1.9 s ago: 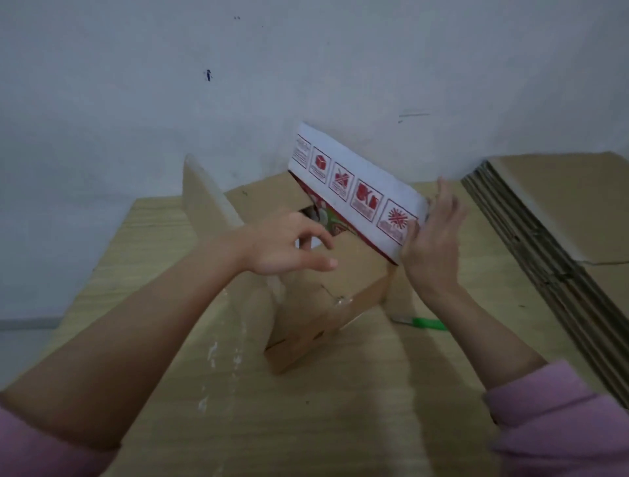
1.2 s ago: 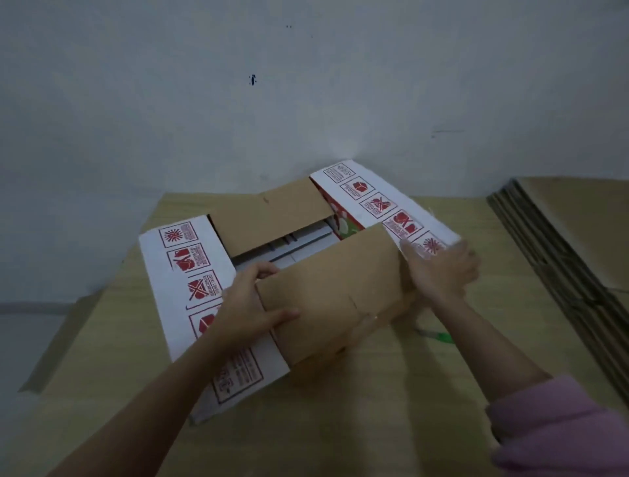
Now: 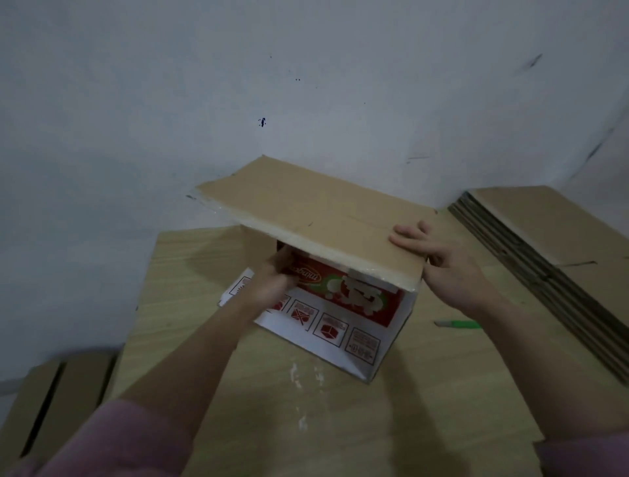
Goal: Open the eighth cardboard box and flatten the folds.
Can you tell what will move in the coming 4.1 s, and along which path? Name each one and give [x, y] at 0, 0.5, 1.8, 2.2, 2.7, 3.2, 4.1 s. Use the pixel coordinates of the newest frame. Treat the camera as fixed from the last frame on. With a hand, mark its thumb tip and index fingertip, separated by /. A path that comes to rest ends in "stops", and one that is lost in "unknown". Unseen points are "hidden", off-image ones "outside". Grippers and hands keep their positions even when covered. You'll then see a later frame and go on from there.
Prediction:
brown cardboard box with white and red printed interior: [324, 261] [311, 259] [306, 262] [295, 268] [305, 280] [323, 306] [331, 319]
left hand: [296, 282]/[309, 250] [198, 237]/[199, 225] [312, 251]/[310, 219] [304, 226]/[301, 193] [346, 234]/[337, 217] [379, 258]/[373, 235] [258, 279]/[242, 266]
right hand: [406, 261]/[388, 233] [410, 252]/[391, 225] [333, 260]/[343, 262] [356, 196]/[346, 188] [363, 304]/[359, 306] [423, 226]/[415, 225] [366, 259]/[374, 238]

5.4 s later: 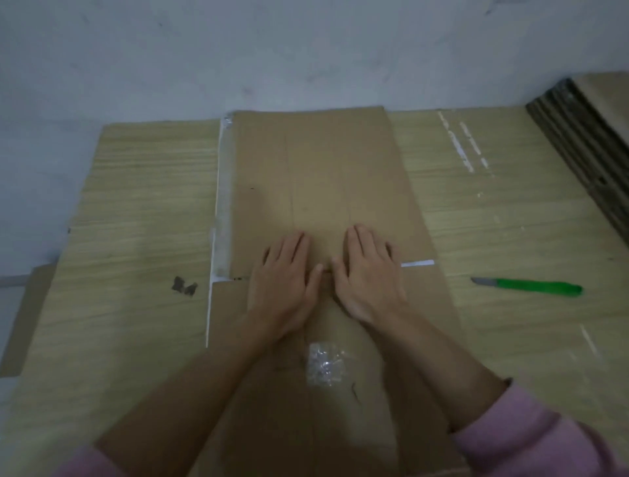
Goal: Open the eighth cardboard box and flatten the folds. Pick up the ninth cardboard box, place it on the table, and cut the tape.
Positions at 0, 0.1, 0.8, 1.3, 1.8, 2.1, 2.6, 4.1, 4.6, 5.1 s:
brown cardboard box with white and red printed interior: [326, 285] [323, 282] [324, 274] [310, 316] [422, 267] outside outside outside stops
left hand: [321, 262]/[304, 234] [301, 229]/[286, 200] [251, 223]/[231, 195] [218, 282]/[205, 256] [337, 175]/[329, 132] [613, 96]/[606, 40] outside [609, 46]/[575, 23] [105, 48]/[116, 27] outside
right hand: [335, 253]/[350, 226] [340, 225]/[354, 196] [374, 248]/[417, 224] [394, 290]/[428, 272] [613, 232]/outside outside outside outside outside/[280, 8] outside

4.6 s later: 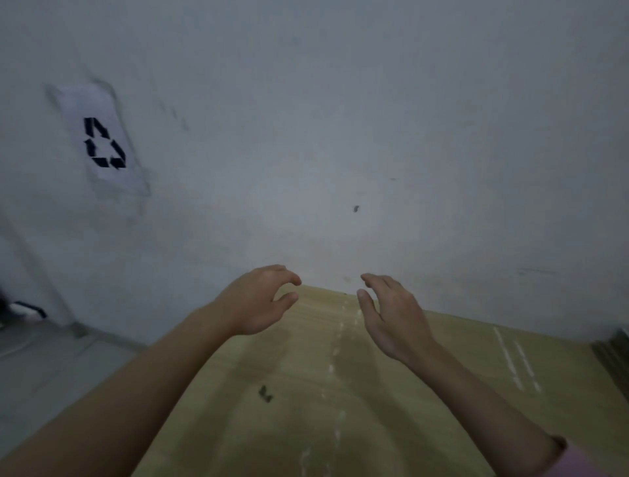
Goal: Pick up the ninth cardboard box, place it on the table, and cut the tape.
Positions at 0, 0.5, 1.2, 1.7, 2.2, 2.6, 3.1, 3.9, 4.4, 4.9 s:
brown taped cardboard box: [150, 387] [150, 387] [150, 387] [150, 387] [148, 395] [119, 356] [82, 308] [265, 386] [336, 327] [372, 345]
left hand: [299, 288]/[303, 277] [139, 289]/[151, 280] [76, 333]/[89, 330] [116, 362]/[119, 358] [143, 383]/[135, 383] [116, 341]/[115, 331] [96, 277]/[109, 264] [254, 340]/[241, 342] [296, 324]/[292, 323] [364, 351]/[354, 330]
right hand: [361, 287]/[362, 278] [198, 284]/[212, 280] [115, 352]/[125, 349] [141, 381]/[155, 371] [159, 386]/[194, 383] [134, 353]/[161, 353] [97, 305]/[136, 323] [279, 468]/outside [346, 366]/[392, 362] [431, 444]/[445, 407]

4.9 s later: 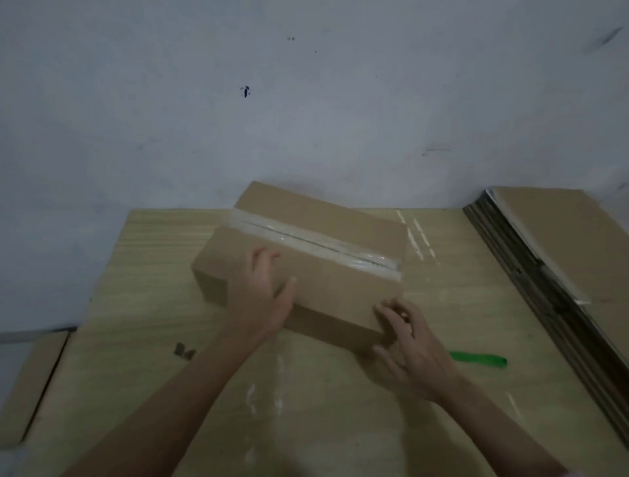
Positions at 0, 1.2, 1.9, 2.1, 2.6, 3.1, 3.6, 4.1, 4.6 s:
brown taped cardboard box: [303, 266] [328, 298] [313, 287] [313, 290] [312, 290] [316, 293] [323, 299] [325, 304] [335, 307]
green utility knife: [474, 359] [286, 235] [268, 241] [266, 238] [261, 229] [265, 238] [304, 270] [345, 303] hidden
left hand: [295, 275]/[278, 253] [250, 239]/[232, 228] [235, 229]/[231, 229] [236, 229]/[232, 230] [235, 229]/[231, 229] [235, 230]/[230, 229] [235, 229]/[231, 230] [352, 321]/[332, 293] [356, 320]/[323, 280]
right hand: [375, 340]/[382, 302] [290, 238]/[281, 227] [273, 244]/[259, 225] [270, 243]/[257, 226] [275, 231]/[263, 228] [278, 239]/[265, 238] [321, 273]/[308, 268] [353, 313]/[336, 289] [388, 328]/[371, 317]

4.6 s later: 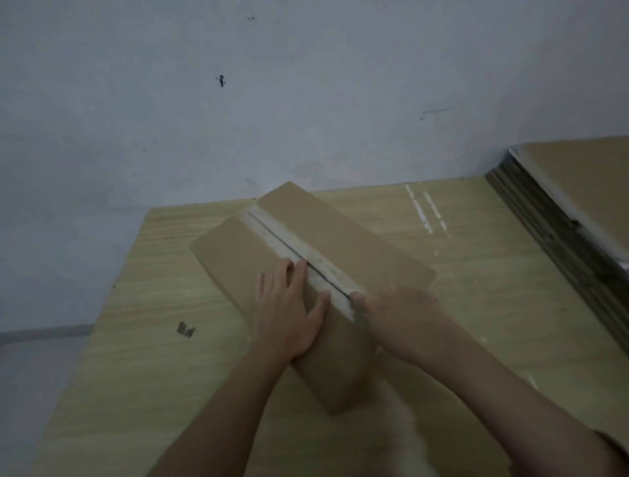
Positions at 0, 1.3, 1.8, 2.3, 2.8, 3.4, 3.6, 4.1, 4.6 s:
brown taped cardboard box: [310, 280] [316, 263] [321, 262] [321, 263] [323, 258] [321, 260] [320, 261] [321, 263] [314, 258]
green utility knife: hidden [422, 325] [421, 339] [397, 307] [409, 323] [395, 326] [387, 325] [463, 332] [468, 337]
left hand: [327, 291]/[304, 256] [368, 326]/[356, 276] [374, 330]/[364, 270] [377, 330]/[365, 266] [379, 319]/[364, 277] [360, 296]/[367, 278] [356, 292]/[366, 278] [378, 315]/[367, 278] [361, 315]/[348, 277]
right hand: [358, 297]/[346, 288] [431, 344]/[418, 304] [414, 331]/[406, 326] [409, 345]/[408, 328] [414, 316]/[407, 328] [396, 311]/[391, 321] [388, 313]/[384, 328] [475, 355]/[466, 330] [382, 281]/[380, 257]

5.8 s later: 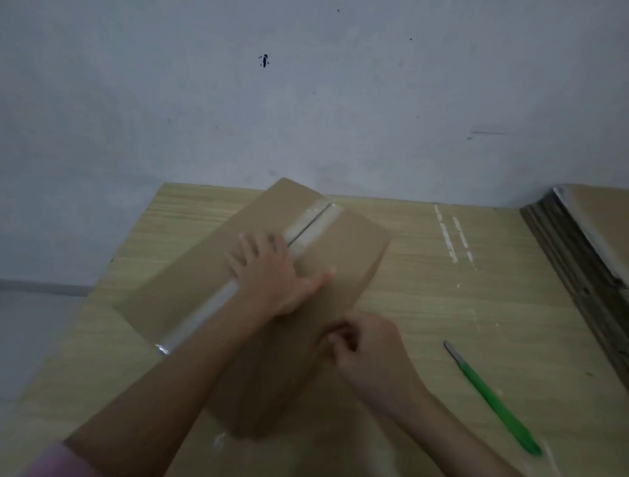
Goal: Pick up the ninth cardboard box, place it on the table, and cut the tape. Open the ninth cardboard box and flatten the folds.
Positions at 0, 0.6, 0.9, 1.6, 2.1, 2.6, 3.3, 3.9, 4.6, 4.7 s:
brown taped cardboard box: [260, 295] [326, 250] [324, 256] [326, 262] [325, 269] [324, 267] [326, 269] [330, 269] [326, 259] [325, 252]
green utility knife: [493, 398] [493, 398] [493, 397] [426, 339] [428, 310] [433, 335] [415, 344] [491, 376] hidden hidden
left hand: [336, 267]/[272, 227] [321, 274]/[332, 222] [391, 329]/[373, 282] [389, 339]/[382, 273] [387, 340]/[386, 262] [390, 340]/[384, 290] [391, 329]/[387, 284] [400, 336]/[388, 269] [332, 298]/[325, 235] [328, 313]/[313, 238]
right hand: [330, 335]/[319, 332] [389, 301]/[394, 334] [453, 378]/[463, 356] [435, 355]/[426, 328] [434, 320]/[428, 295] [445, 331]/[435, 349] [427, 339]/[418, 359] [496, 400]/[502, 387] [405, 271]/[445, 222] [405, 274]/[452, 233]

